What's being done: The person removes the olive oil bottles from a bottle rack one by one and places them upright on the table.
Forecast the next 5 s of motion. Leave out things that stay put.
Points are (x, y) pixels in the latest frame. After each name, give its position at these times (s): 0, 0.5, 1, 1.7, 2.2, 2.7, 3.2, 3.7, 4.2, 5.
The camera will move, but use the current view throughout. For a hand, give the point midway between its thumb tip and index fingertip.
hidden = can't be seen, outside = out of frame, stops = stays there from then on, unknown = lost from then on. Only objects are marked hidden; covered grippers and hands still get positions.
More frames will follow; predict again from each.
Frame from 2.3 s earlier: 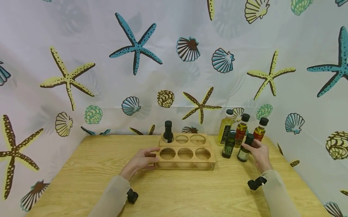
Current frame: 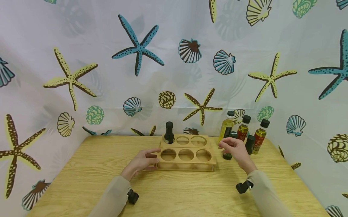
right hand: (206, 138) (194, 141) (188, 141) (178, 138) (170, 136) (165, 128) (163, 125) (160, 123) (160, 124) (164, 117)

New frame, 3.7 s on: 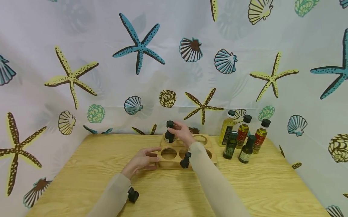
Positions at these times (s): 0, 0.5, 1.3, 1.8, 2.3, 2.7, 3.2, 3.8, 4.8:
small dark bottle with white label: (170, 133) (169, 133) (172, 129) (179, 128) (187, 129) (195, 131) (204, 136) (217, 139) (231, 142)
right hand: (161, 122) (160, 123) (165, 116) (171, 115) (177, 115) (185, 117) (194, 120) (206, 123) (218, 126)

